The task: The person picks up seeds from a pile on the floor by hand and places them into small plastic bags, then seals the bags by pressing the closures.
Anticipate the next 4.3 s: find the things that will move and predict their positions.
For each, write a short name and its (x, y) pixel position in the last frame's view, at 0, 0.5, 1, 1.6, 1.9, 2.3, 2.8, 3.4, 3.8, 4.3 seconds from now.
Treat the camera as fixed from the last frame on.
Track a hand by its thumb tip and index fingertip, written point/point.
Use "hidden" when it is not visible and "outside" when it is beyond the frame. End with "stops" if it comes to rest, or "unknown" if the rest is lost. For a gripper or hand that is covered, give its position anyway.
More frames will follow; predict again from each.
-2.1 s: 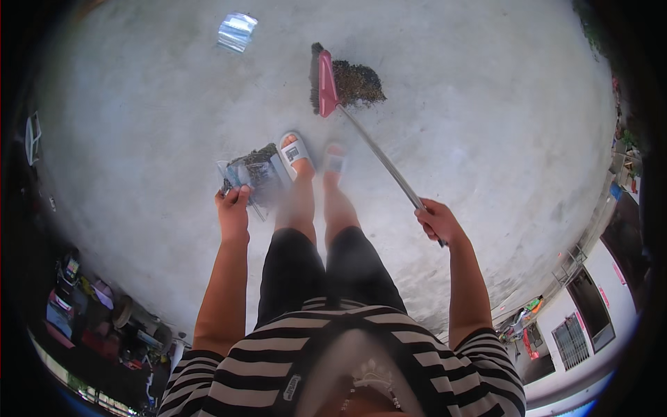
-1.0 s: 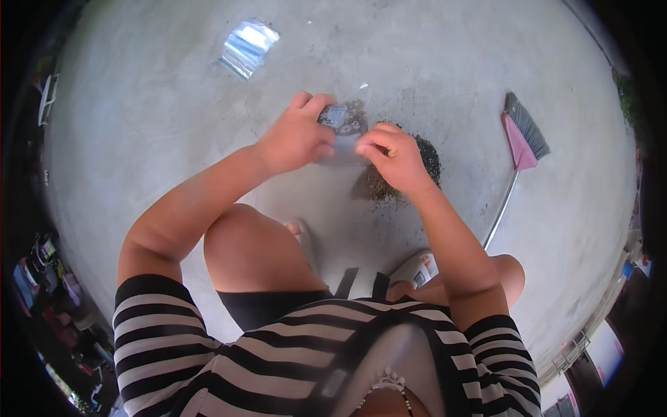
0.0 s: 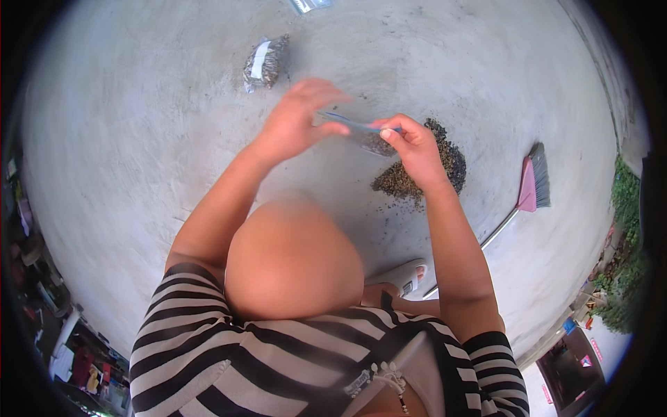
seed-filled zip bag with white label: (370, 136) (364, 132) (363, 129) (365, 129) (357, 129) (350, 128) (348, 125) (340, 122) (344, 123) (350, 124)
left hand: (341, 121)/(342, 105) (350, 125)/(349, 124) (357, 123)/(357, 120) (356, 125)/(356, 122) (349, 123)/(348, 120) (342, 123)/(341, 120) (334, 118)/(330, 116) (329, 116)/(330, 109) (334, 116)/(334, 114) (339, 117)/(339, 114)
right hand: (381, 129)/(375, 128) (378, 130)/(377, 123) (375, 123)/(377, 119) (370, 123)/(371, 122) (367, 121)/(368, 120) (361, 122)/(361, 119) (363, 120)/(366, 119) (350, 118)/(350, 117) (349, 117)/(351, 114) (360, 117)/(360, 114)

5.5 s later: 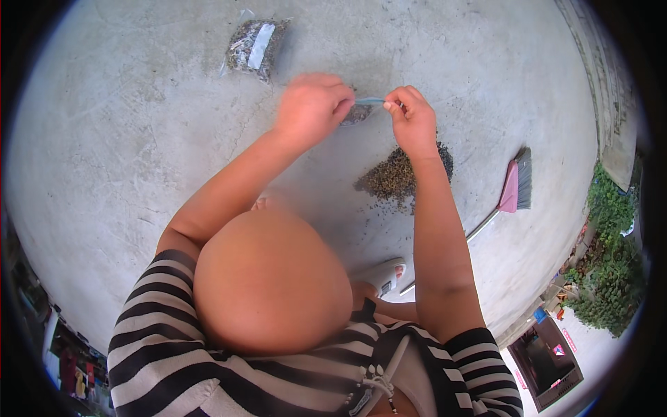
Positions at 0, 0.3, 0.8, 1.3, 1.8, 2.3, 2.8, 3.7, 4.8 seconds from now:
seed-filled zip bag with white label: (362, 108) (365, 109) (313, 69) (307, 69) stops
clear zip bag with blue seal: hidden hidden hidden hidden (330, 26) (360, 113) (374, 126) (390, 120) (356, 150)
left hand: (348, 101)/(346, 98) (348, 103)/(348, 101) (294, 52)/(290, 48) outside (333, 37)/(328, 40) (362, 148)/(346, 144) (362, 144)/(354, 145) (379, 152)/(377, 156) (338, 123)/(342, 119)
right hand: (387, 102)/(389, 99) (381, 101)/(384, 99) (392, 66)/(392, 51) (390, 139)/(387, 132) (379, 126)/(377, 119) (368, 136)/(366, 138) (375, 142)/(368, 141) (368, 134)/(366, 144) (423, 164)/(441, 155)

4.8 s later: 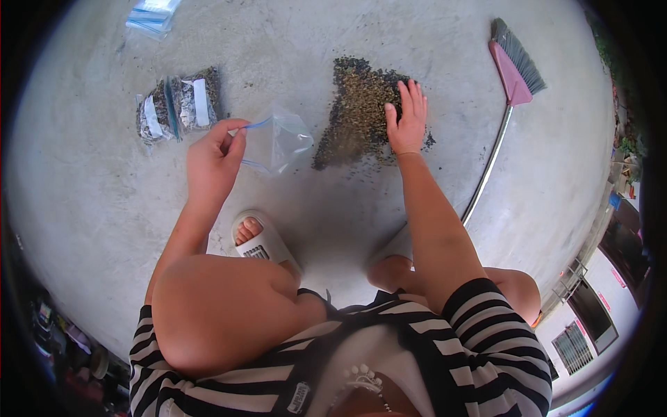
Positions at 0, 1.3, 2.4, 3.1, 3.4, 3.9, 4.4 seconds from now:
clear zip bag with blue seal: (276, 141) (315, 122) (309, 128) (279, 132) (276, 115) (297, 137) (286, 127)
pile of dark mixed seeds: (365, 109) (365, 109) (365, 109) (347, 111) (348, 93) (341, 124) (341, 124)
left hand: (241, 130)/(243, 124) (285, 111)/(286, 99) (282, 118)/(287, 105) (254, 127)/(260, 106) (259, 124)/(265, 97) (275, 124)/(280, 98) (274, 129)/(281, 103)
right hand: (386, 102)/(399, 81) (338, 106)/(335, 105) (350, 119)/(353, 106) (350, 85)/(357, 59) (328, 137)/(324, 113) (341, 112)/(344, 107) (284, 139)/(291, 127)

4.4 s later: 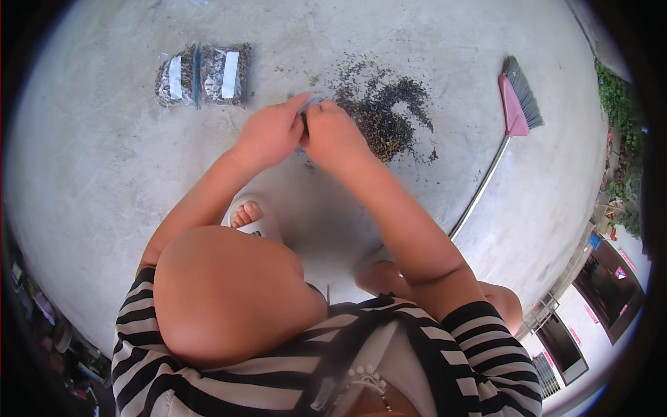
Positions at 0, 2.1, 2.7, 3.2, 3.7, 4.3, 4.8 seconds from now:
clear zip bag with blue seal: (306, 117) (293, 114) (296, 132) stops
left hand: (295, 116)/(306, 94) (290, 129)/(293, 98) (283, 111)/(283, 107) (281, 106)/(289, 100) (284, 112)/(284, 97) (289, 108)/(289, 103) (277, 110)/(282, 99)
right hand: (302, 128)/(310, 118) (294, 138)/(296, 122) (303, 195)/(292, 177) (369, 151)/(371, 128) (343, 123)/(348, 111) (329, 94)/(321, 101) (318, 141)/(330, 129)

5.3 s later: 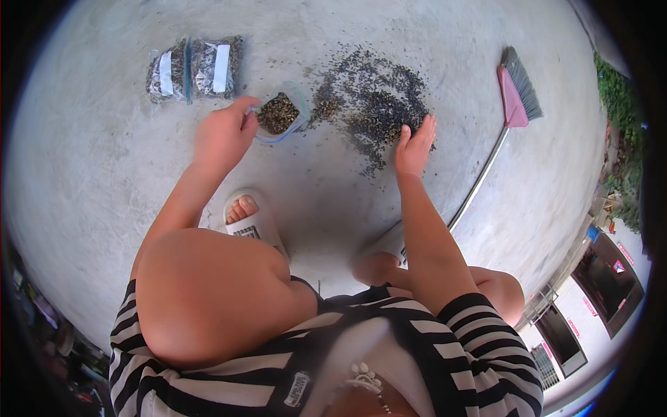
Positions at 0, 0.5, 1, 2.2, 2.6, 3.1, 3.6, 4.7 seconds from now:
pile of dark mixed seeds: (377, 106) (364, 95) (365, 101) (376, 103) (349, 99) (357, 105) (363, 104) (363, 104)
right hand: (404, 122)/(427, 111) (381, 83)/(393, 64) (350, 126)/(347, 110) (398, 110)/(419, 96) (332, 90)/(336, 68) (335, 123)/(333, 104) (326, 94)/(330, 90) (360, 107)/(360, 101)

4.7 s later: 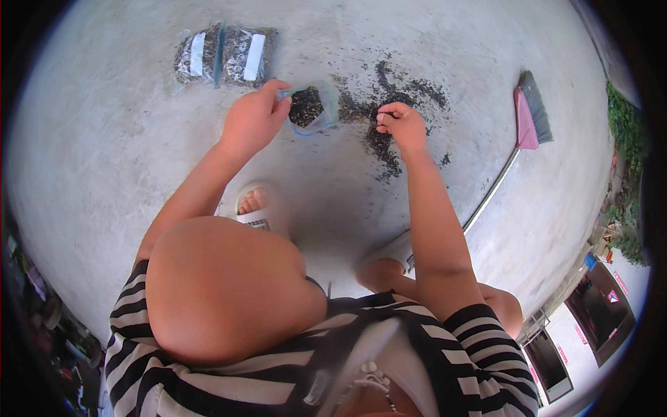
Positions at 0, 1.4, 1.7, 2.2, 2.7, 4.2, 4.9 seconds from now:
clear zip bag with blue seal: (311, 107) (306, 102) (293, 110) (301, 102) stops
pile of dark mixed seeds: (386, 113) (386, 113) (386, 113) (387, 110) (370, 111) (368, 121) (378, 122)
left hand: (287, 98)/(286, 88) (280, 93)/(282, 84) (281, 90)/(285, 82) (277, 93)/(281, 82) stops
right hand: (381, 113)/(382, 107) (358, 109)/(359, 103) (305, 104)/(301, 95) (428, 97)/(449, 86) (362, 116)/(362, 90) (349, 86)/(357, 85) (403, 125)/(421, 110)

